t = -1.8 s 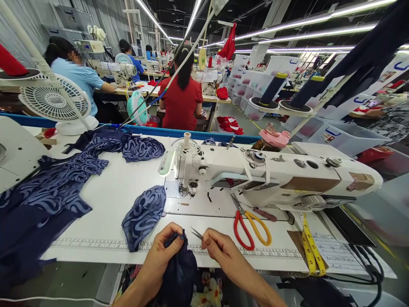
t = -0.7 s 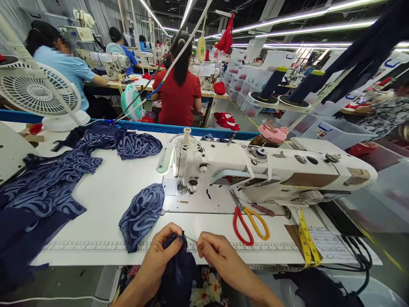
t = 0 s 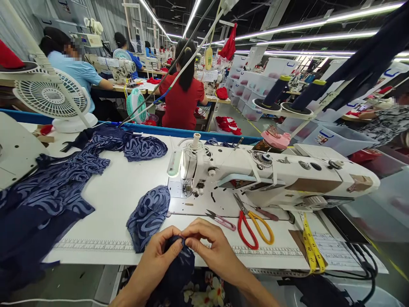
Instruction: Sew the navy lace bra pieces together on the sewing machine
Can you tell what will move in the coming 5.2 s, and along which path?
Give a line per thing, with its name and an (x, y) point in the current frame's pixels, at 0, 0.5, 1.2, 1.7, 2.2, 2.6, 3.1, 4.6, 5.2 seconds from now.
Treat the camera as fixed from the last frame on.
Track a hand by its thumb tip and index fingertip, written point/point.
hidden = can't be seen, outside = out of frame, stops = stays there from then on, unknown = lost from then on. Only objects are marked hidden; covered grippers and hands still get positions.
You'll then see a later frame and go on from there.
navy lace bra cup: (177, 269) (167, 264) (141, 242) (147, 248) (146, 262) (148, 263) (146, 269) (146, 271) (148, 262)
navy lace bra cup: (148, 216) (148, 216) (169, 206) (176, 228) (144, 222) (146, 223) (145, 226) (145, 229) (166, 233)
left hand: (185, 236)/(186, 244) (177, 237)/(174, 247) (165, 202)/(167, 205) (172, 218)/(172, 221) (169, 229)/(177, 235) (169, 234)/(176, 233) (167, 239)/(170, 243) (168, 244)/(170, 250) (164, 230)/(170, 232)
right hand: (186, 238)/(182, 238) (179, 236)/(181, 246) (176, 235)/(159, 226) (178, 215)/(175, 204) (199, 212)/(194, 208) (186, 225)/(181, 230) (180, 230)/(176, 231) (192, 234)/(196, 240) (204, 230)/(210, 234)

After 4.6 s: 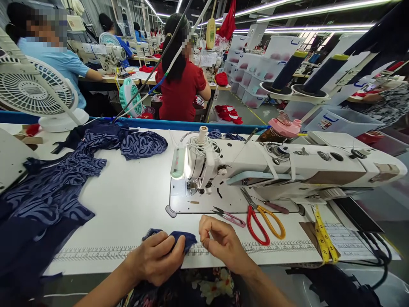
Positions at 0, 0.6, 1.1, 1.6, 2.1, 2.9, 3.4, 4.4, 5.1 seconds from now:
navy lace bra cup: (155, 281) (157, 272) (178, 262) (175, 268) (175, 270) (167, 234) (168, 233) (168, 236) (172, 231)
navy lace bra cup: (151, 234) (173, 237) (193, 240) (194, 245) hidden hidden hidden hidden hidden
left hand: (176, 249)/(179, 255) (171, 235)/(178, 237) (181, 228)/(180, 236) (184, 222)/(184, 231) (185, 226)/(180, 235) (183, 198)/(184, 200) (179, 197)/(179, 201) (179, 199)/(179, 203) (181, 195)/(180, 198)
right hand: (202, 240)/(207, 245) (215, 233)/(222, 238) (188, 220)/(192, 227) (187, 226)/(187, 229) (188, 229)/(188, 236) (187, 203)/(189, 204) (187, 201)/(185, 203) (196, 195)/(194, 198) (191, 196)/(191, 204)

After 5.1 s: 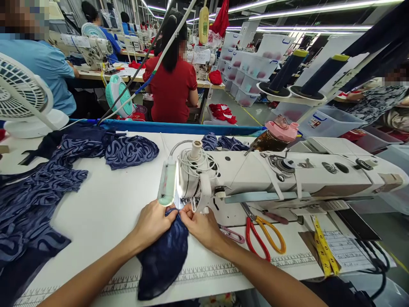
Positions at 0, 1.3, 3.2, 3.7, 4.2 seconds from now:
navy lace bra cup: (163, 256) (165, 249) (163, 235) (163, 232) (162, 236)
right hand: (185, 212)/(184, 221) (187, 218)/(184, 209) (186, 218)/(183, 208) (205, 208)/(195, 202) (206, 206)/(197, 206)

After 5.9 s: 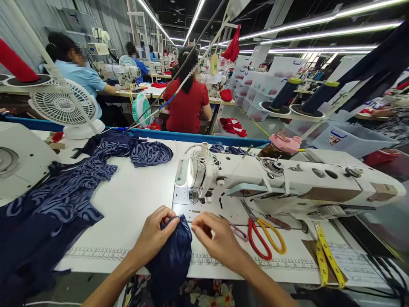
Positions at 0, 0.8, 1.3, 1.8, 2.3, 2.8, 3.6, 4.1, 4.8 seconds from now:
navy lace bra cup: (171, 260) (217, 272) (218, 274) (217, 274) (216, 272) (215, 273) (213, 265) (178, 261) (195, 268)
navy lace bra cup: hidden (169, 279) (175, 276) (175, 276) (173, 276) (170, 277) (176, 266) hidden hidden
left hand: (178, 217)/(174, 225) (194, 247)/(199, 238) (198, 244)/(191, 246) (198, 245)/(191, 246) (196, 244)/(192, 246) (196, 247)/(196, 247) (189, 230)/(189, 231) (192, 224)/(189, 229) (192, 229)/(191, 235)
right hand: (195, 226)/(195, 231) (208, 238)/(206, 243) (204, 244)/(200, 244) (204, 243)/(201, 249) (203, 243)/(198, 244) (201, 242)/(198, 245) (202, 234)/(201, 237) (197, 227)/(191, 224) (200, 225)/(200, 233)

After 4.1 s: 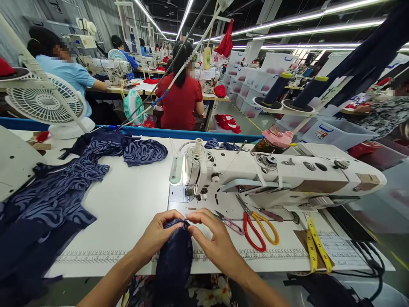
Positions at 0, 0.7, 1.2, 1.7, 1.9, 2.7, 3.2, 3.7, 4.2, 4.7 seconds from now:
navy lace bra cup: (175, 260) (192, 266) (190, 258) (189, 261) (189, 262) (190, 262) (189, 262) (191, 263) (195, 264) (196, 266)
navy lace bra cup: hidden hidden (165, 241) (166, 242) (165, 240) (167, 241) (167, 243) (173, 234) (178, 225) (182, 217)
pink thread snips: (230, 223) (230, 223) (228, 219) (194, 226) (194, 225) (194, 223) (194, 225) (195, 225) (205, 225) (206, 226)
left hand: (188, 222)/(185, 227) (188, 227)/(187, 232) (183, 219)/(185, 223) (182, 220)/(187, 219) (182, 219)/(188, 219) (184, 221)/(188, 223) (185, 222)/(184, 229) (186, 223)/(182, 234) (188, 225)/(189, 226) (185, 227)/(189, 229)
right hand: (193, 225)/(188, 222) (196, 222)/(196, 230) (229, 219)/(225, 218) (193, 229)/(198, 239) (192, 227)/(196, 237) (194, 226)/(197, 234) (192, 226)/(196, 234) (193, 227)/(198, 238) (193, 224)/(195, 228) (193, 227)/(198, 234)

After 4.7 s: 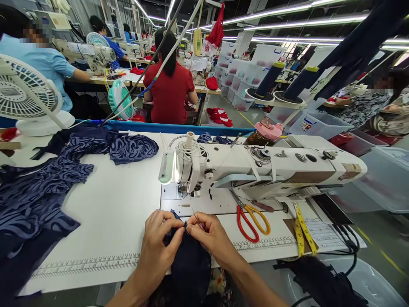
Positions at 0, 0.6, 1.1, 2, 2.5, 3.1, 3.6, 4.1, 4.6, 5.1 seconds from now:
navy lace bra cup: (190, 266) (191, 266) (192, 266) (193, 273) (194, 266) (186, 266) (187, 272) (181, 266) (179, 271) (178, 272)
navy lace bra cup: (175, 216) (179, 219) hidden hidden (192, 225) (181, 224) (174, 219) (175, 216) (176, 216) (184, 226)
pink thread snips: (201, 224) (200, 225) (200, 223) (195, 229) (214, 206) (219, 203) stops
left hand: (178, 227)/(182, 228) (176, 226)/(177, 232) (179, 223)/(181, 230) (181, 223)/(183, 228) (177, 219)/(177, 226) (167, 229)/(172, 226) (178, 230)/(178, 231) (177, 224)/(181, 227) (182, 228)/(183, 234) (179, 225)/(180, 235)
right hand: (187, 226)/(192, 233) (189, 227)/(193, 234) (191, 224)/(193, 224) (194, 230)/(197, 238) (210, 205)/(212, 201) (188, 214)/(183, 216) (186, 225)/(182, 223) (190, 227)/(184, 220) (185, 225)/(183, 229) (196, 215)/(190, 214)

